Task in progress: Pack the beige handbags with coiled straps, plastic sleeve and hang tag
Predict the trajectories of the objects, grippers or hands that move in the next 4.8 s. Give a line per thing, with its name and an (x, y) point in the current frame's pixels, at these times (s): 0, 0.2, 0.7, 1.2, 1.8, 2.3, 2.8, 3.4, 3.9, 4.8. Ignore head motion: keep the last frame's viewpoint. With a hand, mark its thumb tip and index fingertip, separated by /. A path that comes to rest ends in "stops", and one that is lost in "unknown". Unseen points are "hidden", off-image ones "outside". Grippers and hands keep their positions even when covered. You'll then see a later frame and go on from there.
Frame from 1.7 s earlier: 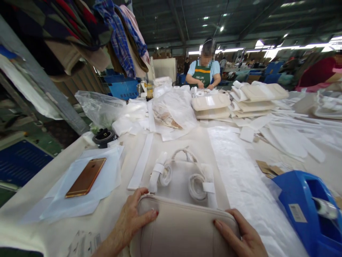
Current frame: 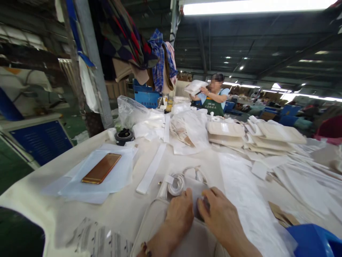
beige handbag with coiled straps: (179, 221) (172, 219) (174, 223) (181, 213) (178, 214) (180, 217) (179, 221) (183, 219) (185, 219) (189, 222)
left hand: (186, 200)/(190, 196) (187, 203)/(192, 202) (189, 205)/(195, 205) (173, 179)/(174, 177) (178, 182)/(178, 176) (177, 183)/(177, 191) (174, 187)/(171, 192) (172, 186)/(168, 191) (172, 183)/(169, 177) (205, 185)/(206, 191)
right hand: (201, 199)/(198, 201) (183, 179)/(169, 171) (184, 178)/(175, 172) (177, 170)/(175, 167) (166, 171)/(172, 175) (173, 167)/(177, 173) (174, 166)/(175, 173) (174, 165)/(172, 170) (176, 162)/(178, 163) (223, 213)/(218, 212)

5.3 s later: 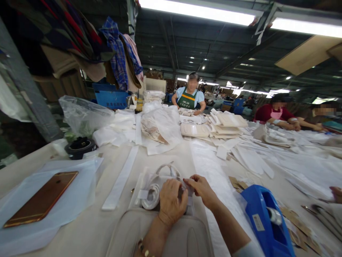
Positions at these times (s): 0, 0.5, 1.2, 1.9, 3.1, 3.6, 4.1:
left hand: (185, 188)/(183, 191) (195, 202)/(184, 186) (186, 192)/(183, 187) (184, 194)/(184, 193) unknown
right hand: (185, 179)/(188, 184) (187, 184)/(187, 184) (185, 180)/(185, 181) (184, 178)/(185, 179) outside/(265, 251) (335, 253)/(328, 256) (231, 203)/(226, 192)

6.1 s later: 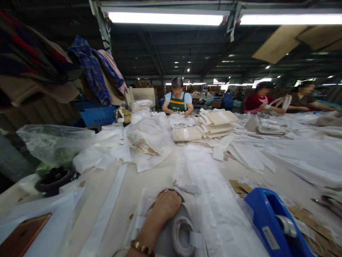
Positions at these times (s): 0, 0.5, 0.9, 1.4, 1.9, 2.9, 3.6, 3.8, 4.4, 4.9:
beige handbag with coiled straps: (166, 239) (164, 209) (163, 225) (163, 253) outside outside outside outside outside outside
white tissue wrapping strip: hidden (177, 175) (169, 181) (173, 202) (167, 209) (160, 251) outside outside outside outside

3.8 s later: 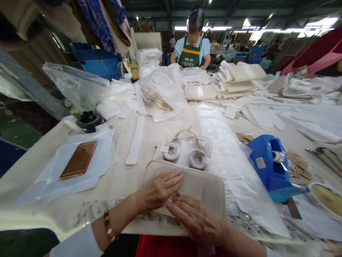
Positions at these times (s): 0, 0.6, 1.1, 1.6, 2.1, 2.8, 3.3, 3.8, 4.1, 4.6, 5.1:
beige handbag with coiled straps: (184, 180) (185, 164) stops
white tissue wrapping strip: (182, 171) (180, 167) (181, 174) (180, 173) (182, 173) (183, 176) (183, 180) (184, 183) stops
left hand: (175, 193)/(184, 186) (183, 197)/(185, 168) (171, 205)/(187, 173) (167, 195)/(186, 173) (175, 196)/(186, 174) (179, 191)/(186, 172) (178, 184)/(186, 168) (176, 193)/(187, 173) (182, 178)/(185, 169) (180, 184)/(185, 170) (181, 190)/(186, 169)
right hand: (182, 219)/(168, 208) (213, 203)/(200, 196) (219, 208)/(207, 202) (220, 210)/(207, 201) (220, 209)/(207, 206) (195, 219)/(187, 222) (188, 228)/(184, 232) (190, 229)/(184, 231) (194, 230)/(184, 230) (195, 222)/(186, 219) (192, 223)/(181, 225)

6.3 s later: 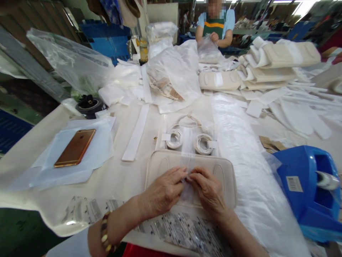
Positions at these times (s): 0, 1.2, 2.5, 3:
left hand: (181, 191)/(186, 188) (188, 204)/(193, 191) (188, 206)/(191, 189) (189, 206)/(190, 189)
right hand: (191, 176)/(188, 180) outside (223, 226)/(230, 242) (187, 168)/(189, 169)

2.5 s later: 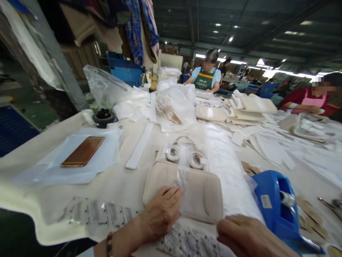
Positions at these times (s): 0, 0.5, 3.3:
right hand: (210, 223)/(215, 237) (182, 179)/(184, 180) (222, 218)/(211, 223)

